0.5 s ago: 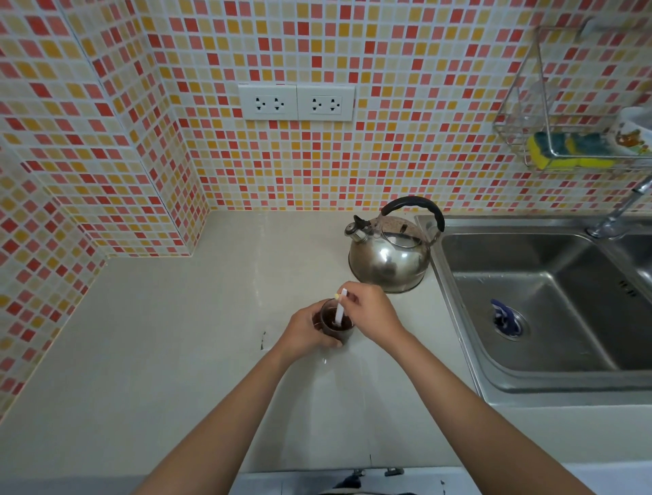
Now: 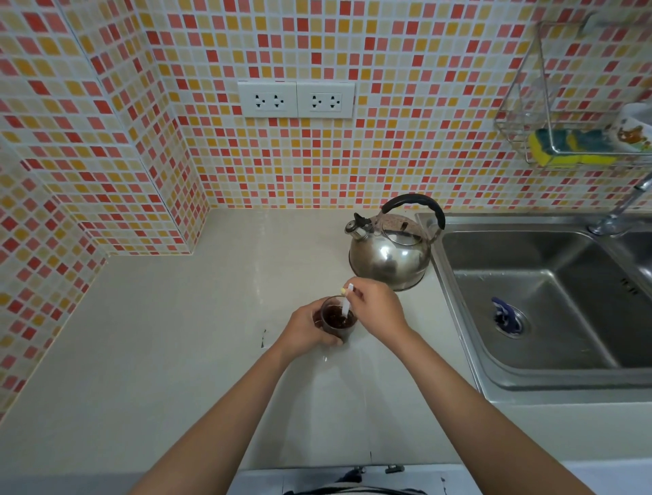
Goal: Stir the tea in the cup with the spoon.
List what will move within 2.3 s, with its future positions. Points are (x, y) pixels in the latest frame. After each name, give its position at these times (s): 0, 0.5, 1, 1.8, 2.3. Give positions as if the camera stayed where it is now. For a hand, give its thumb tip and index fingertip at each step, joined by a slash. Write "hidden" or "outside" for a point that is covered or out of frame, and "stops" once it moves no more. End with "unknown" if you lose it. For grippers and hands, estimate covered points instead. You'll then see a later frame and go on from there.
white plastic spoon: (346, 304) (352, 306) (341, 306) (362, 300) (350, 308)
right hand: (346, 290)/(346, 297) (362, 291)/(357, 300) (344, 293)/(341, 301) (388, 285)/(377, 287) (352, 294)/(351, 304)

